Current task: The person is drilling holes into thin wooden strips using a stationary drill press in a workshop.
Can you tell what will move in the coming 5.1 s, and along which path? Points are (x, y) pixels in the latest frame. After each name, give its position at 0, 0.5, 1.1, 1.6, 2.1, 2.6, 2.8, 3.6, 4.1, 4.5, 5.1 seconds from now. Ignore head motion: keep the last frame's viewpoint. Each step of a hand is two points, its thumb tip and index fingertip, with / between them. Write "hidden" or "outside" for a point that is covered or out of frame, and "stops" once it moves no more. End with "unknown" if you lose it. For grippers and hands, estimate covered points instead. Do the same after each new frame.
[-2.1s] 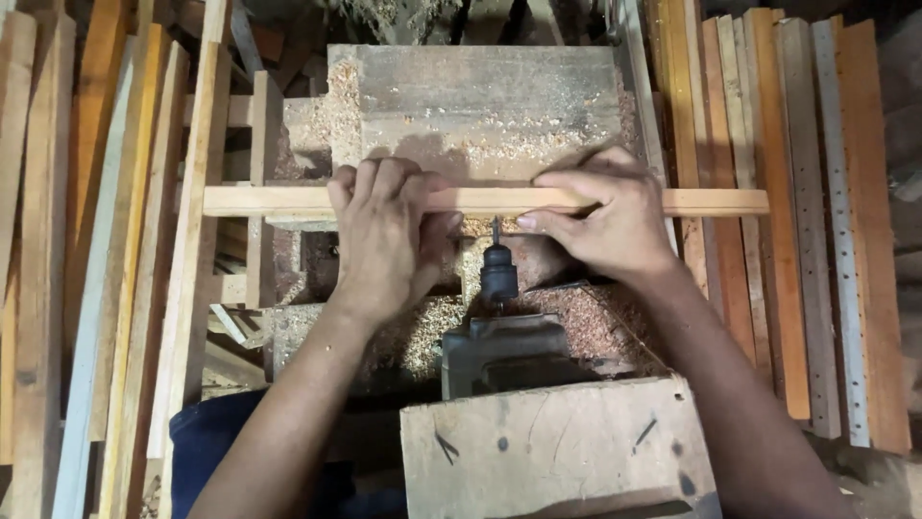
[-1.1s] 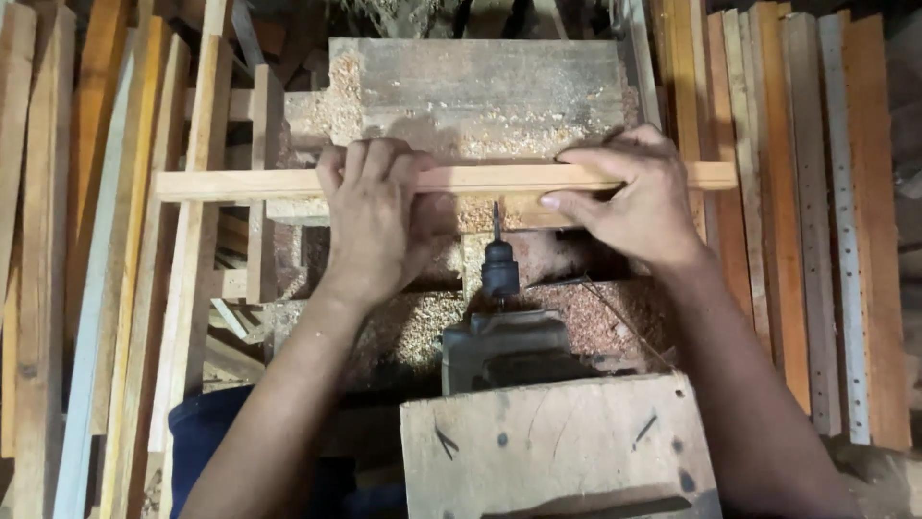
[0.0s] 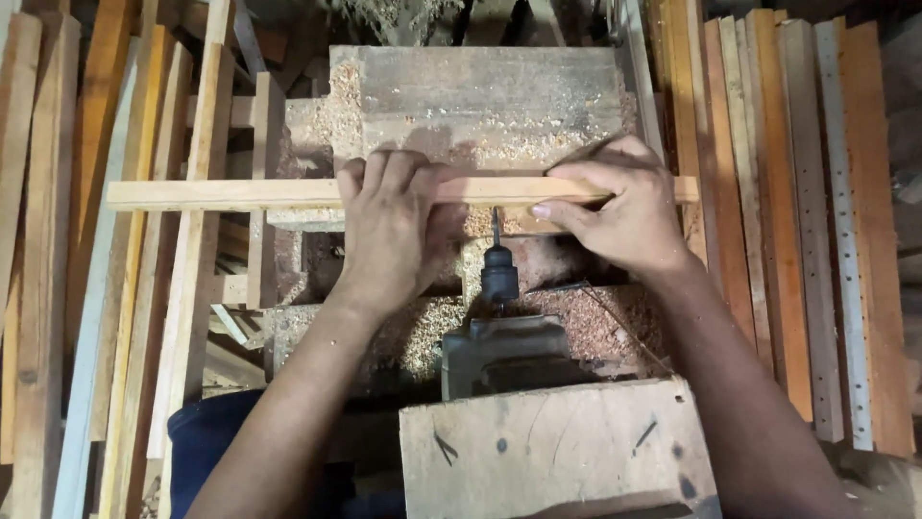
pale wooden strip: (403, 192) (401, 197) (369, 197) (352, 192) (342, 205) (319, 194) (309, 201) (287, 205) (262, 195) (262, 206) (235, 202)
right hand: (539, 205)/(554, 173) (532, 212)/(546, 177) (538, 209)/(555, 178) (538, 209)/(553, 174) (531, 215)/(547, 180) (533, 207)/(546, 176) (535, 209)/(547, 180) (532, 211)/(539, 184) (532, 207)/(536, 178) (526, 213)/(535, 184) (527, 207)/(531, 177)

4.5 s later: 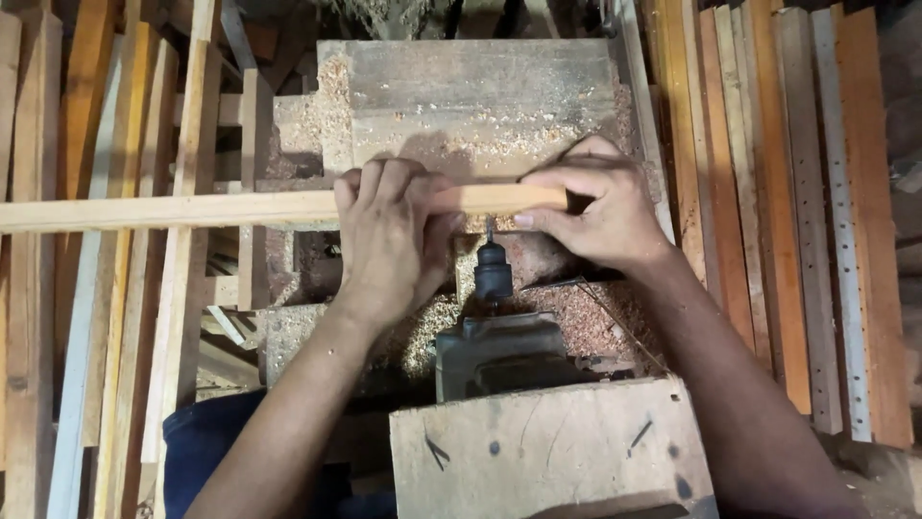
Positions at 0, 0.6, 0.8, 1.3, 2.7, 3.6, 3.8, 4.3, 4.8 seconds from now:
pale wooden strip: (251, 208) (222, 204) (221, 202) (189, 196) (272, 139) (814, 186) (835, 181) hidden hidden
left hand: (453, 217)/(445, 188) (460, 213)/(450, 183) (454, 213)/(449, 188) (459, 213)/(453, 183) (468, 210)/(484, 180) (825, 324)/(828, 259) (823, 281)/(833, 212) (266, 286)/(219, 291) (126, 389)/(107, 389)
right hand: (521, 211)/(529, 181) (521, 205)/(525, 174) (520, 212)/(522, 180) (516, 204)/(512, 174) (591, 246)/(596, 203) (755, 322)/(767, 307) (763, 304)/(788, 286) (471, 259)/(454, 178) (120, 328)/(78, 298)

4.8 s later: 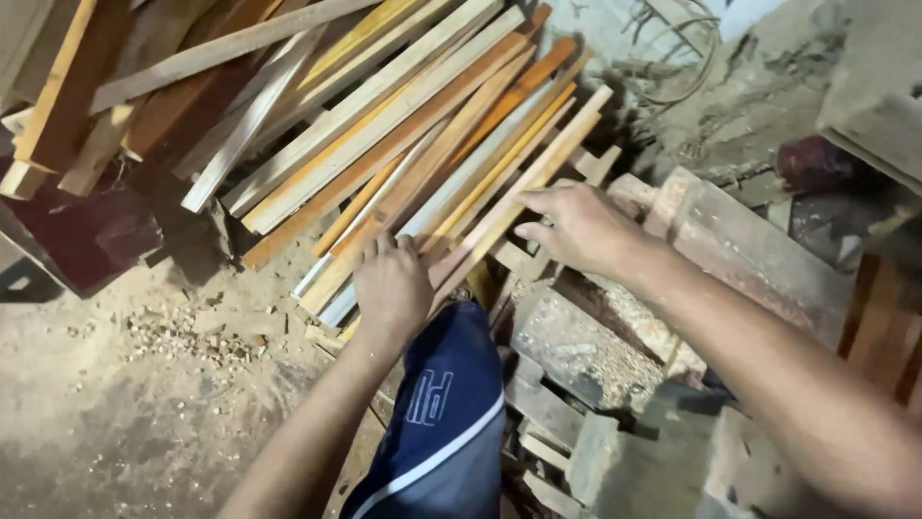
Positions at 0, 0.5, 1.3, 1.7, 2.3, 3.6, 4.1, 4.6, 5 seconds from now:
orange-brown wooden strip with a knot: (413, 180) (420, 179) (724, 264) (833, 367) (887, 414) (878, 413) (878, 414) (850, 397) (849, 399)
left hand: (420, 260)/(404, 252) (387, 246)/(367, 242) (569, 241)/(582, 209) (678, 292)/(697, 279) (733, 321)/(746, 308) (723, 326)/(737, 310) (711, 324)/(723, 311) (699, 314)/(715, 297) (701, 315)/(715, 302)
right hand: (521, 235)/(508, 203) (416, 223)/(391, 190) (695, 279)/(694, 245) (807, 366)/(821, 342) (771, 359)/(798, 340) (759, 350)/(784, 336) (764, 347)/(794, 330) (772, 360)/(799, 347) (770, 363)/(798, 350)

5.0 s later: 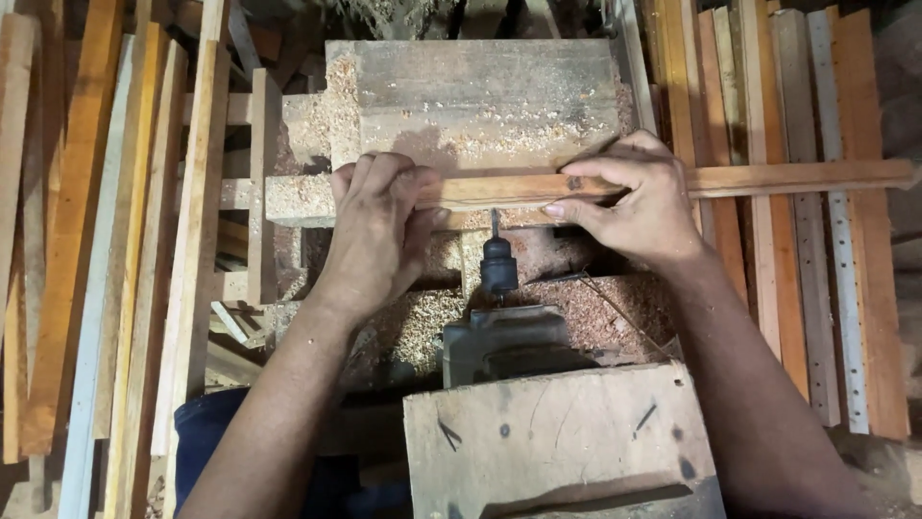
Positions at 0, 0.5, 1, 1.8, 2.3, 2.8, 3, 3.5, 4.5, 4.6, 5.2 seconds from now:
orange-brown wooden strip with a knot: (655, 183) (615, 171) (581, 171) (544, 180) (540, 184) (516, 181) (514, 184) (496, 178) (469, 176) (463, 183) (457, 189)
left hand: (437, 217)/(436, 193) (378, 225)/(389, 180) (409, 208)/(413, 175) (449, 210)/(437, 178) (447, 212)/(443, 177) (452, 208)/(442, 173) (452, 207)/(442, 175) (430, 212)/(428, 180) (428, 215)/(428, 177) (444, 210)/(434, 174) (444, 216)/(427, 179)
right hand: (552, 206)/(567, 173) (596, 198)/(611, 159) (572, 197)/(584, 158) (550, 200)/(562, 168) (548, 202)/(558, 170) (528, 200)/(539, 167) (528, 199)/(537, 167) (553, 196)/(568, 158) (557, 192)/(567, 160) (553, 198)/(566, 164) (546, 206)/(565, 169)

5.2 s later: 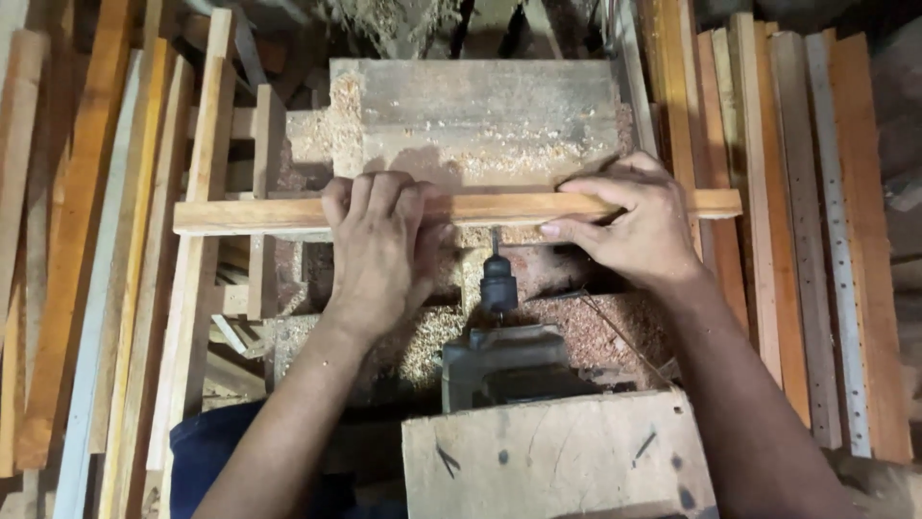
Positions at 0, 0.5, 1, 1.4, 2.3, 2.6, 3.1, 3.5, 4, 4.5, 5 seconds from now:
orange-brown wooden strip with a knot: (458, 209) (432, 206) (418, 200) (397, 208) (306, 201) (264, 203) (268, 212) (264, 212) (240, 211) (230, 218) (209, 213)
left hand: (445, 236)/(429, 200) (452, 230)/(444, 196) (441, 232)/(432, 192) (449, 229)/(436, 196) (444, 225)/(440, 192) (463, 224)/(454, 190) (464, 224)/(452, 193) (450, 226)/(445, 204) (459, 227)/(448, 194) stops
right hand: (546, 227)/(565, 192) (542, 220)/(559, 186) (559, 219)/(572, 180) (554, 217)/(567, 184) (548, 216)/(553, 177) (529, 220)/(534, 186) (529, 220)/(535, 188) (533, 216)/(539, 179) (529, 218)/(532, 187) (528, 215)/(531, 181) (515, 215)/(513, 185)

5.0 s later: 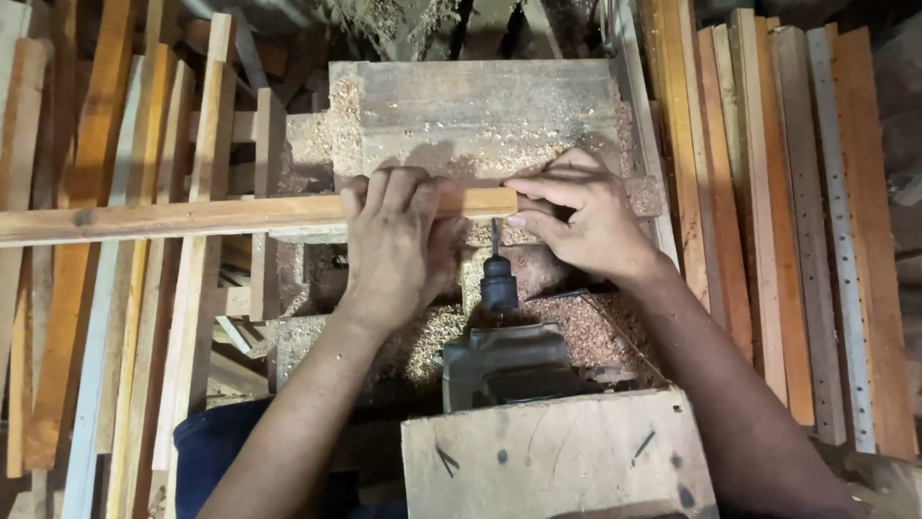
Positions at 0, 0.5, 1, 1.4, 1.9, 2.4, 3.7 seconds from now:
orange-brown wooden strip with a knot: (207, 218) (208, 220) (227, 197) (389, 191) (758, 166) hidden hidden
left hand: (457, 229)/(443, 195) (450, 231)/(446, 202) (405, 231)/(394, 191) (458, 218)/(469, 191) (744, 291)/(754, 233) (399, 181)/(366, 131) (30, 436)/(7, 421)
right hand: (515, 215)/(512, 185) (519, 225)/(517, 194) (534, 200)/(534, 167) (556, 244)/(548, 202) (758, 302)/(766, 291) (714, 249)/(727, 204) (113, 334)/(102, 328)

